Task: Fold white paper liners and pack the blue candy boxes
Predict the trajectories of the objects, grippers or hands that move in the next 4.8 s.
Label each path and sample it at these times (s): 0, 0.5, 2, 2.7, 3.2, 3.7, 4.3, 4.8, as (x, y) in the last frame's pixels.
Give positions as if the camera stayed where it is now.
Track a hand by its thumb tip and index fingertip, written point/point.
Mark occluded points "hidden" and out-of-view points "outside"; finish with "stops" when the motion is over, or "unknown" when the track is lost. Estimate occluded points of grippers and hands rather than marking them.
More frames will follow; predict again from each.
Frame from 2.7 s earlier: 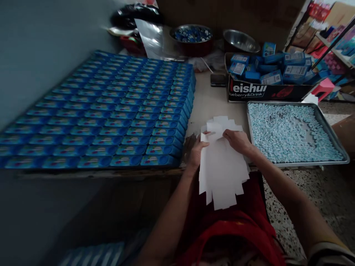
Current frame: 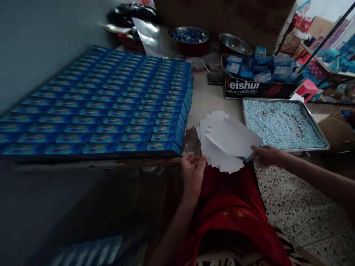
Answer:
white and blue carton blank: (233, 138) (228, 147) (231, 156) (231, 160) (227, 159) (221, 134) (214, 133) (214, 134)
left hand: (202, 155)/(192, 152) (217, 133)/(212, 130) (221, 130)/(219, 129) (222, 140)/(222, 127) (209, 138)/(205, 131) (216, 140)/(217, 144) (219, 137)/(216, 138) (218, 143)/(213, 143)
right hand: (249, 147)/(255, 158) (232, 129)/(233, 125) (235, 135)/(234, 127) (227, 137)/(227, 135) (218, 138)/(218, 140) (200, 115)/(197, 112) (227, 141)/(224, 140) (220, 141)/(224, 140)

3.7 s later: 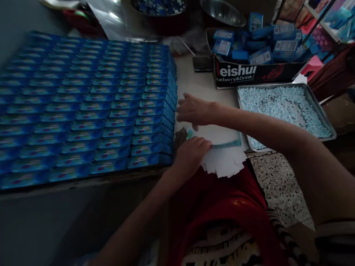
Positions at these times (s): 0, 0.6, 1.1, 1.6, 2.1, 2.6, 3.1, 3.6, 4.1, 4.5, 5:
white and blue carton blank: (215, 137) (207, 135) (208, 136) (209, 134) (209, 146) (213, 136) (213, 136) (216, 138) (215, 140) (215, 138) (239, 40)
left hand: (210, 146)/(212, 149) (214, 138)/(211, 139) (213, 145)/(208, 145) (208, 145)/(207, 146) unknown
right hand: (187, 117)/(183, 114) (224, 142)/(221, 141) (215, 143)/(221, 140) (217, 142)/(220, 139) (229, 143)/(226, 146) (219, 138)/(216, 137) (222, 139)/(221, 141) (220, 149)/(220, 147) (217, 149)/(221, 146) (228, 149)/(222, 147) (246, 40)/(242, 36)

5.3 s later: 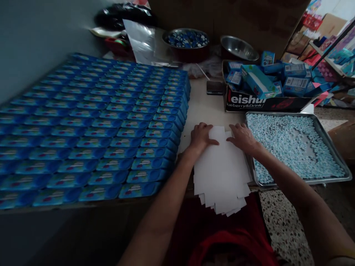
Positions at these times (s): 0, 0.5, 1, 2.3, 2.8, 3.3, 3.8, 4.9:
white and blue carton blank: (221, 167) (221, 161) (221, 184) (225, 184) (222, 183) (210, 176) (221, 170) (225, 189)
left hand: (217, 143)/(213, 129) (211, 134)/(202, 121) (208, 159)/(215, 144) (211, 153)/(209, 142) (205, 154)/(201, 145) (190, 185)/(184, 174) (196, 175)/(183, 166) (221, 173)/(220, 158)
right hand: (228, 140)/(229, 129) (241, 142)/(245, 135) (230, 151)/(229, 149) (217, 146)/(218, 145) (208, 151)/(206, 152) (243, 155)/(241, 145) (226, 163)/(234, 155) (240, 173)/(235, 156)

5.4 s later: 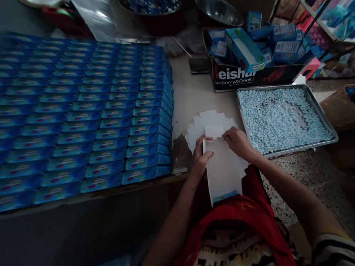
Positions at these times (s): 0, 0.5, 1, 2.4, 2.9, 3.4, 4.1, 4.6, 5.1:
white and blue carton blank: (224, 168) (226, 158) (227, 159) (228, 158) (219, 143) (220, 143) (217, 140) (216, 160) (211, 149)
left hand: (213, 153)/(213, 141) (213, 140)/(204, 134) (209, 145)/(210, 139) (213, 153)/(203, 135) (218, 148)/(215, 147) (220, 147)/(214, 143) (219, 150)/(213, 151) (206, 130)/(203, 137) (209, 128)/(215, 129)
right hand: (225, 136)/(222, 137) (227, 138)/(222, 123) (214, 131)/(214, 133) (210, 137)/(209, 140) (218, 130)/(217, 130) (227, 149)/(224, 144) (220, 148)/(225, 146) (235, 145)/(231, 148) (226, 149)/(216, 148)

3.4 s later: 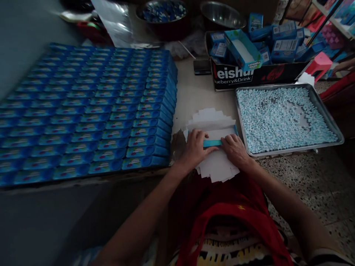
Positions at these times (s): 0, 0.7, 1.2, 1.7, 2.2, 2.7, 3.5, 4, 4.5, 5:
white and blue carton blank: (214, 138) (213, 136) (206, 150) (205, 141) (204, 141) (205, 143) (205, 143) (245, 26) (248, 31) (248, 31)
white and blue carton blank: (216, 160) (216, 160) (216, 160) (216, 160) (216, 160) (216, 160) (216, 160) (216, 160) (212, 143) (211, 125)
left hand: (215, 144)/(209, 139) (214, 146)/(208, 147) (201, 126)/(197, 132) (201, 123)/(208, 124) (200, 145)/(201, 149) (204, 153)/(201, 151) (205, 152)/(196, 153) (208, 122)/(198, 106) (200, 110)/(196, 107) (193, 92)/(178, 81)
right hand: (222, 146)/(220, 141) (215, 144)/(222, 143) (226, 140)/(223, 144) (218, 145)/(210, 143) (214, 142)/(209, 142) (211, 152)/(212, 150) (220, 154)/(216, 154) (255, 20)/(261, 25) (222, 117)/(225, 98) (226, 101)/(226, 99)

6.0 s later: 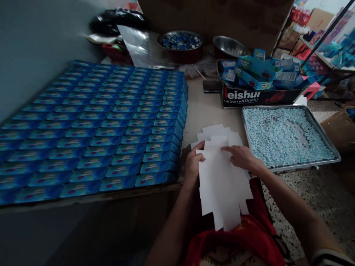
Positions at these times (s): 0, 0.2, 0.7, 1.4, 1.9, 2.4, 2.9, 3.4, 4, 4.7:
white and blue carton blank: (223, 183) (222, 181) (222, 179) (226, 183) (228, 180) (227, 182) (230, 182) (227, 182) (219, 159) (223, 185)
left hand: (203, 158)/(207, 142) (202, 158)/(203, 142) (210, 156)/(212, 142) (209, 151)/(210, 151) (212, 140)/(213, 140) (214, 146)/(215, 144) (215, 151)/(210, 143) (211, 158)/(206, 148) (199, 172)/(185, 171) (214, 169)/(217, 152)
right hand: (234, 157)/(222, 146) (230, 155)/(219, 147) (235, 153)/(236, 143) (231, 150)/(225, 148) (230, 148)/(227, 141) (218, 146)/(220, 149) (218, 150)/(217, 149) unknown

